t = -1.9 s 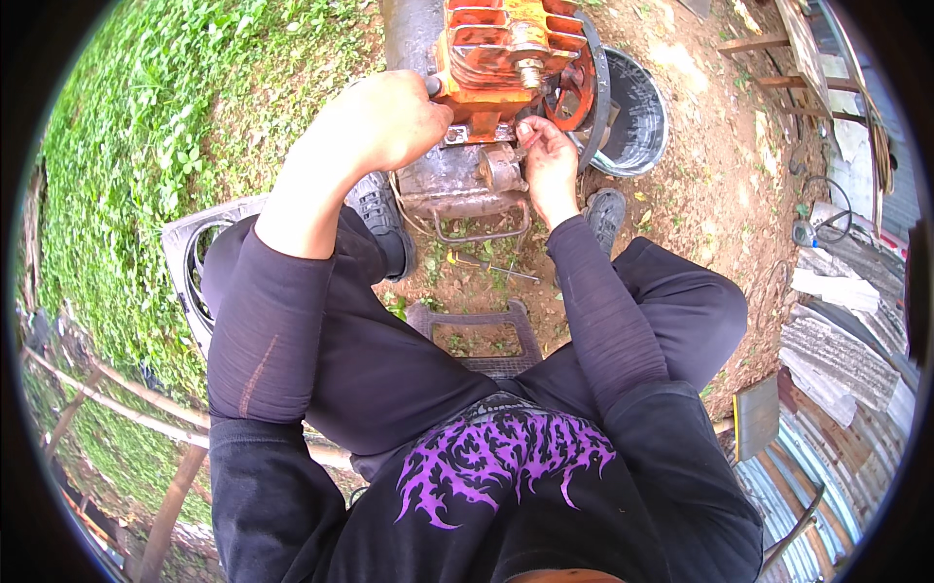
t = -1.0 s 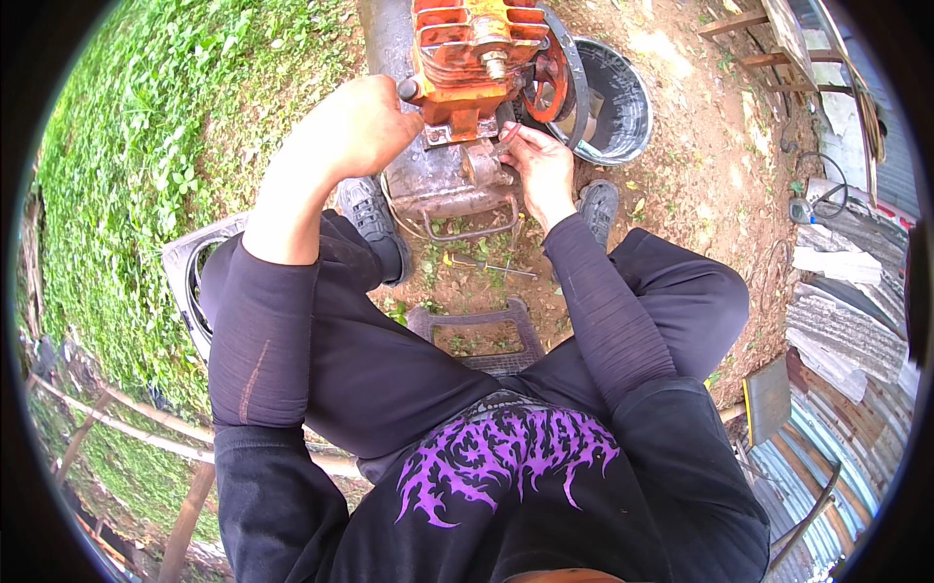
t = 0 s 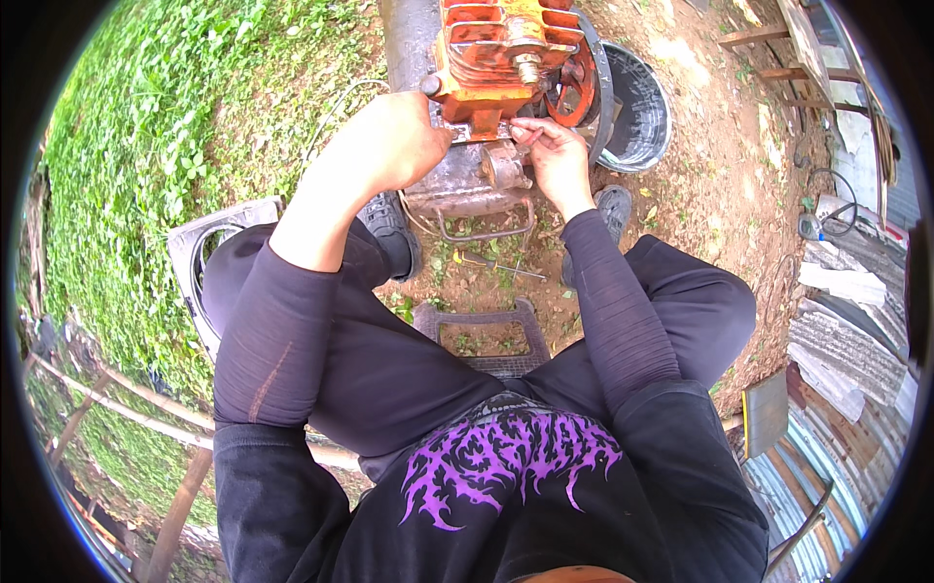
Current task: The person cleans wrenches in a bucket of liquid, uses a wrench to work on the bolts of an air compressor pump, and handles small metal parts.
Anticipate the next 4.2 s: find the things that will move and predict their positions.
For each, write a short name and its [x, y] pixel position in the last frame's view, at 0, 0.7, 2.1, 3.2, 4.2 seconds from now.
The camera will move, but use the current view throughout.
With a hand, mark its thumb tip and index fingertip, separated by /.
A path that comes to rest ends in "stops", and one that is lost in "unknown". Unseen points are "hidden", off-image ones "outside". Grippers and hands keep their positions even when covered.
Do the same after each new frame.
left hand: [437, 132]/[413, 132] [440, 133]/[414, 133] [440, 131]/[413, 131] [433, 127]/[405, 126] [412, 118]/[401, 124]
right hand: [518, 131]/[513, 123] [522, 149]/[520, 130] [533, 158]/[516, 137] [518, 146]/[510, 126] [548, 182]/[552, 191]

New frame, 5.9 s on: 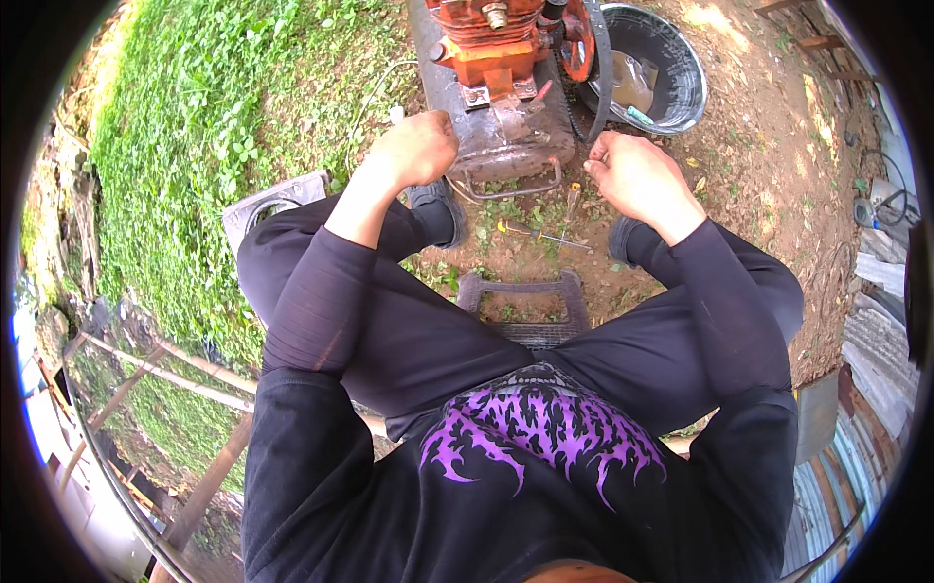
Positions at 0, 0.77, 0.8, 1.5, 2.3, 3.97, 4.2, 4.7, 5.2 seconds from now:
black rubber drive belt: [603, 70] [603, 70] [603, 70] [603, 70] [603, 70] [603, 70] [603, 70] [601, 50] [652, 53]
left hand: [448, 135]/[441, 138] [417, 118]/[404, 116] [413, 117]/[400, 115] [424, 132]/[417, 117] [434, 132]/[441, 123] [469, 200]/[471, 194] stops
right hand: [592, 166]/[603, 163] [606, 179]/[608, 169] [605, 182]/[608, 172] [586, 192]/[592, 185] [560, 205]/[568, 197] [567, 184]/[568, 154] [577, 168]/[591, 148] [597, 100]/[613, 96] [642, 61]/[646, 66]

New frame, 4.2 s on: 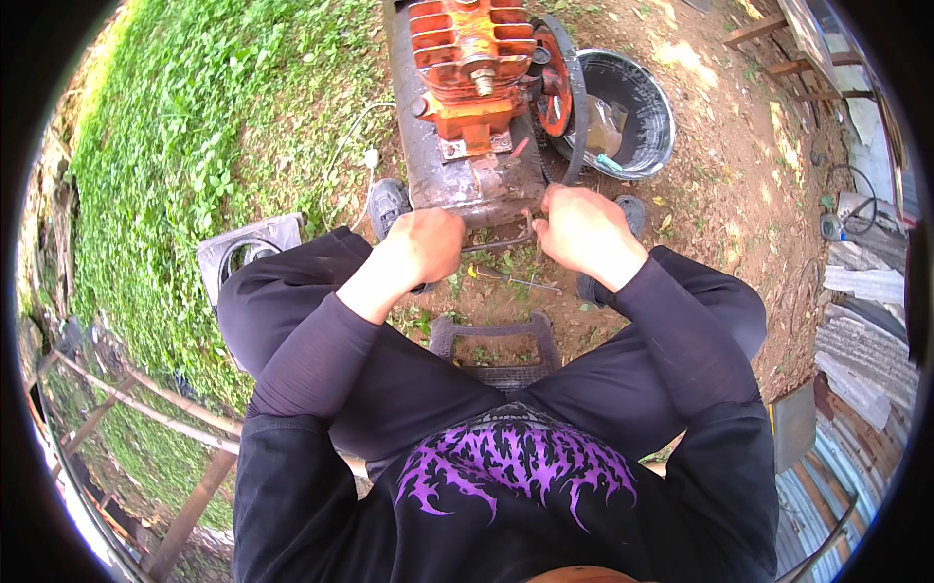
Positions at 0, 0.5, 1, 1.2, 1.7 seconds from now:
black rubber drive belt: [578, 95] [580, 108] [628, 114] [629, 113] [615, 102]
right hand: [551, 220]/[564, 199] [572, 154]/[588, 149] [619, 118]/[622, 120] [618, 118]/[620, 121] [604, 113]/[601, 116]

